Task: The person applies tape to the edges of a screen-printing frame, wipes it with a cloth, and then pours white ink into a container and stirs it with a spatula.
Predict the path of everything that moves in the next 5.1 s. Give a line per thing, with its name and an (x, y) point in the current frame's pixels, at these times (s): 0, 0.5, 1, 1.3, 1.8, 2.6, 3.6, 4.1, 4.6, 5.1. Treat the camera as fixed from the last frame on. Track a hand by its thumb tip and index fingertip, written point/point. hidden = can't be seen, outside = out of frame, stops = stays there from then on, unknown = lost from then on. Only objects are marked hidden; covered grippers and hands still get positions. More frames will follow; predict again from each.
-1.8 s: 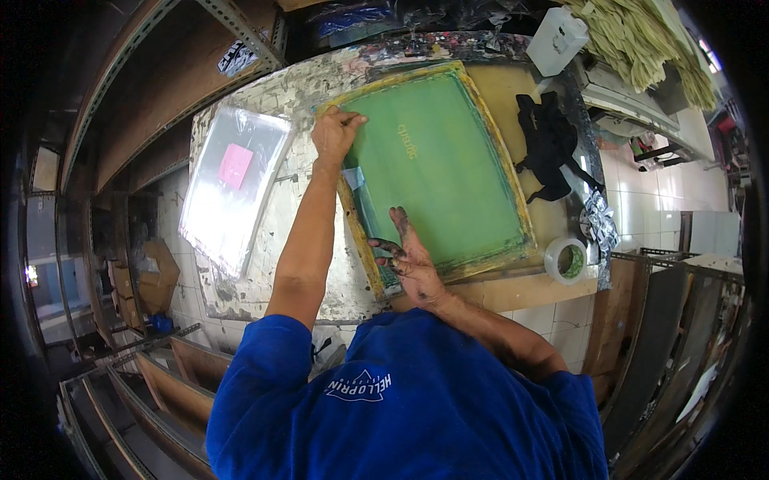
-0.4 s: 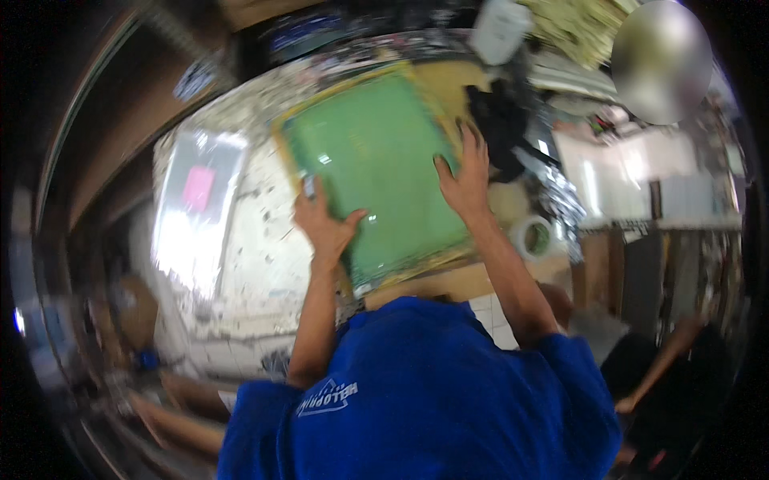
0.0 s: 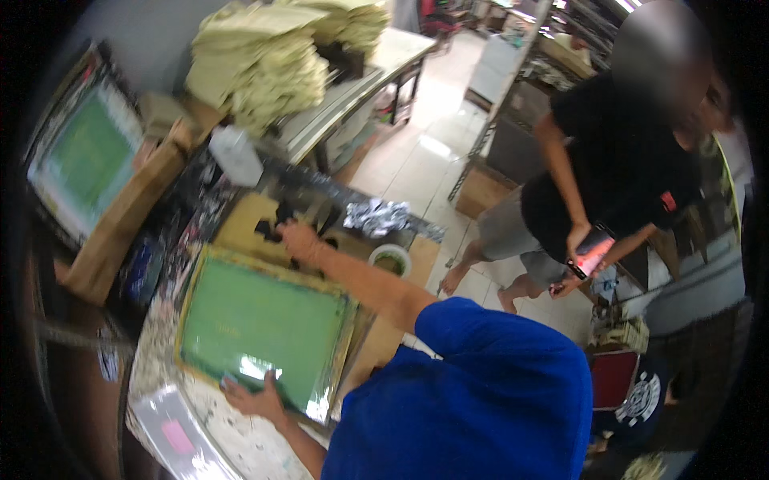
black cloth rag: (280, 222) (298, 280) (312, 285) (395, 359) (453, 384) (473, 392) (480, 385) (474, 385) (420, 369) (391, 388)
left hand: (268, 369)/(224, 376) (263, 391)/(227, 402) (277, 369)/(255, 362) (265, 357)/(232, 355) (318, 352)/(279, 340) (344, 357)/(304, 355) (365, 349)/(334, 336) (303, 439)/(283, 446) (307, 449)/(277, 467) (312, 453)/(282, 471)
right hand: (288, 243)/(285, 231) (291, 283)/(285, 270) (328, 283)/(315, 269) (393, 348)/(383, 341) (448, 376)/(440, 369) (467, 389)/(458, 379) (469, 383)/(462, 374) (468, 380)/(456, 372) (415, 361)/(399, 346) (386, 377)/(367, 359)

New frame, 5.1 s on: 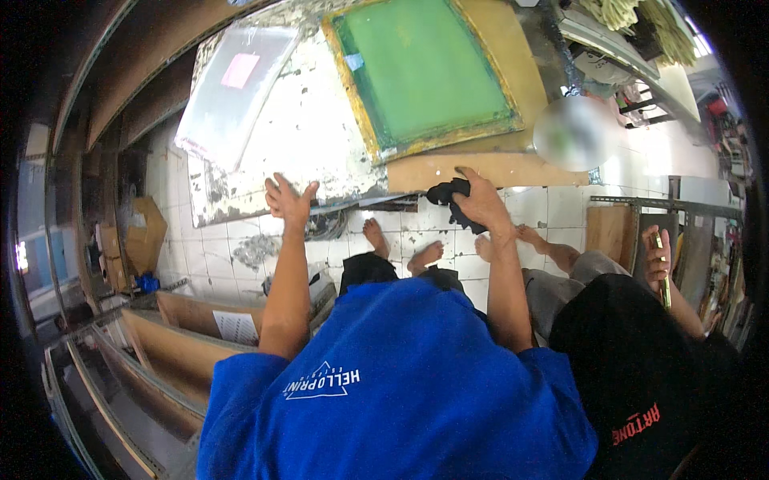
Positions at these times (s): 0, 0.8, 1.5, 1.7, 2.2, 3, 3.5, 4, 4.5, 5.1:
black cloth rag: (455, 202) (361, 97) (437, 66) (409, 76) (379, 27) (386, 59) (399, 69) (376, 26) (480, 124) (507, 159)
left hand: (318, 186)/(277, 175) (318, 138)/(296, 139) (319, 138)/(298, 140) (320, 139)/(297, 140) (393, 153)/(351, 115) (390, 154)/(351, 116) (389, 155)/(352, 116) (382, 158)/(350, 124) (377, 151)/(345, 119) (374, 146)/(343, 113)
right hand: (459, 193)/(463, 167) (355, 87)/(356, 61) (433, 65)/(446, 55) (404, 94)/(401, 78) (374, 41)/(368, 32) (384, 76)/(379, 69) (390, 87)/(388, 79) (362, 42)/(365, 38) (486, 109)/(488, 103) (489, 176)/(501, 161)

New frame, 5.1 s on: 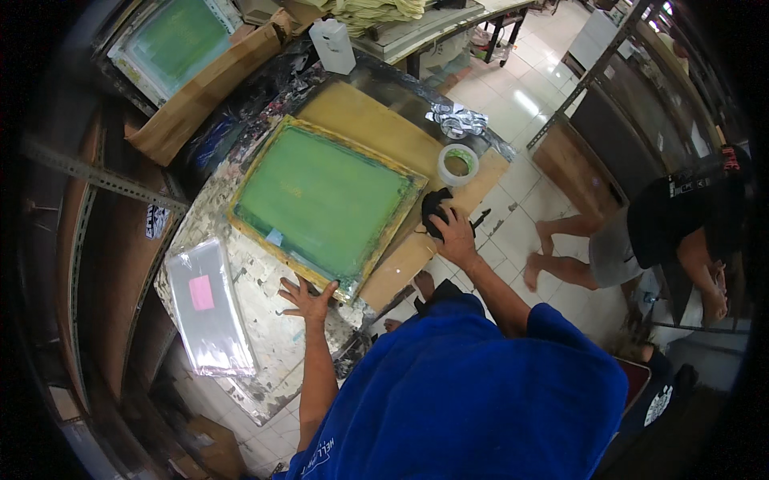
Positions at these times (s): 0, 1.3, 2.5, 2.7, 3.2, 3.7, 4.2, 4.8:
black cloth rag: (436, 211) (448, 258) (463, 391) (468, 389) (477, 373) (536, 206) (488, 150) (479, 163)
roll of clear tape: (458, 164) (426, 259) (363, 239) hidden hidden hidden hidden hidden
left hand: (339, 284)/(298, 275) (325, 288)/(279, 277) (360, 238)/(351, 246) (353, 212)/(345, 220) (383, 238)/(371, 243) (449, 333)/(443, 312) (333, 290)/(314, 295) (295, 319)/(278, 324)
right hand: (435, 236)/(433, 217) (432, 266)/(431, 243) (469, 386)/(478, 377) (476, 384)/(484, 375) (480, 369)/(486, 361) (527, 203)/(535, 192) (445, 161)/(458, 129) (415, 140)/(410, 108)

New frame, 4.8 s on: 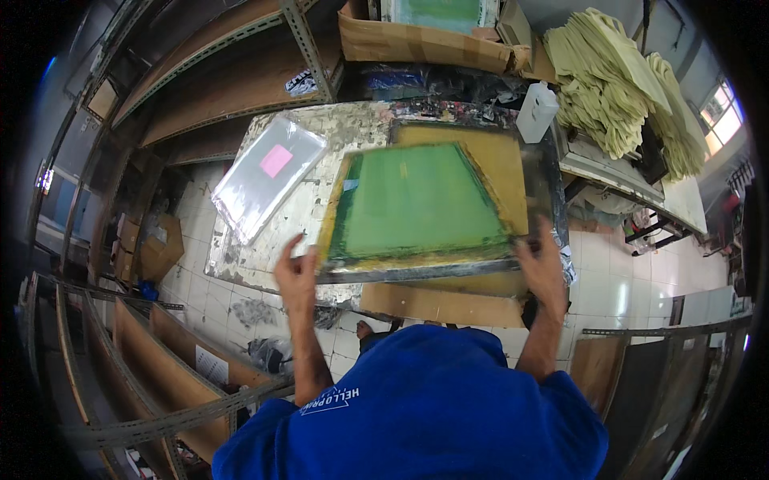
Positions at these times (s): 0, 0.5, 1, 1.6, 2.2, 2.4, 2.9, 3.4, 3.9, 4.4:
green mesh screen-printing frame: (415, 206) (413, 125) (436, 154) (446, 140) (468, 89) (478, 79) (481, 68) (461, 123) (454, 180) (452, 193)
left hand: (310, 249)/(297, 237) (348, 158)/(337, 146) (341, 166)/(355, 165) (371, 184)/(365, 163) (383, 232)/(370, 211) (385, 233)/(373, 213) (383, 231)/(373, 215) (393, 236)/(357, 205) (402, 266)/(380, 225) (401, 269)/(381, 230)
right hand: (512, 241)/(536, 216) (482, 138)/(495, 125) (498, 133)/(502, 129) (513, 125)/(514, 120) (539, 89)/(540, 83) (545, 80)/(547, 74) (551, 68)/(554, 65) (526, 117)/(526, 111) (509, 160)/(508, 166) (501, 178)/(518, 183)

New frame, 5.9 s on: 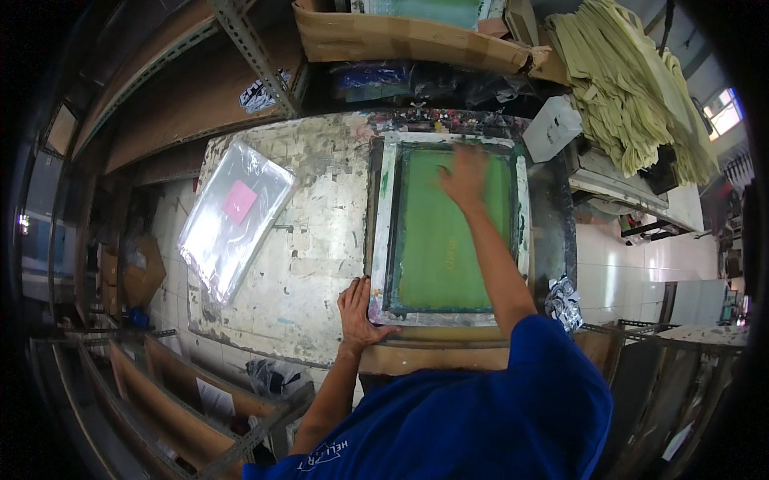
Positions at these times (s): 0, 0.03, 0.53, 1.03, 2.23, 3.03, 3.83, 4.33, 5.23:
green mesh screen-printing frame: (451, 228) (450, 228) (453, 218) (454, 211) stops
left hand: (403, 329)/(367, 280) (403, 329)/(367, 281) (402, 312)/(367, 274) (407, 306)/(373, 267) stops
right hand: (441, 169)/(457, 143) (457, 174)/(475, 151) (510, 195)/(526, 190) (507, 182)/(522, 160) (489, 122)/(509, 119) (496, 129)/(504, 117) (419, 120)/(437, 108) (417, 114)/(430, 108) (417, 116)/(430, 95)

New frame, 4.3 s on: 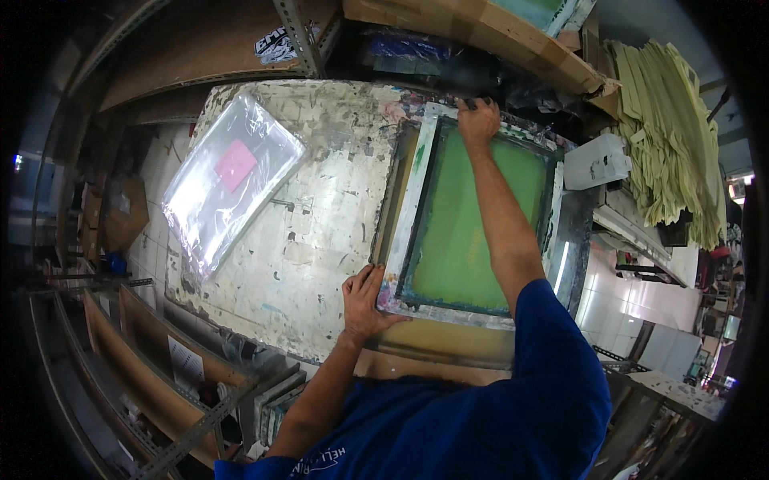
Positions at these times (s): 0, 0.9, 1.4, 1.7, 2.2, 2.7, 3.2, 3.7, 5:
right hand: (457, 103)/(472, 100) (459, 106)/(476, 86) (466, 96)/(479, 86) (462, 102)/(471, 93) (459, 92)/(464, 89) (522, 140)/(524, 128) (534, 124)/(549, 113) (556, 118)/(561, 113) (539, 150)/(545, 127)

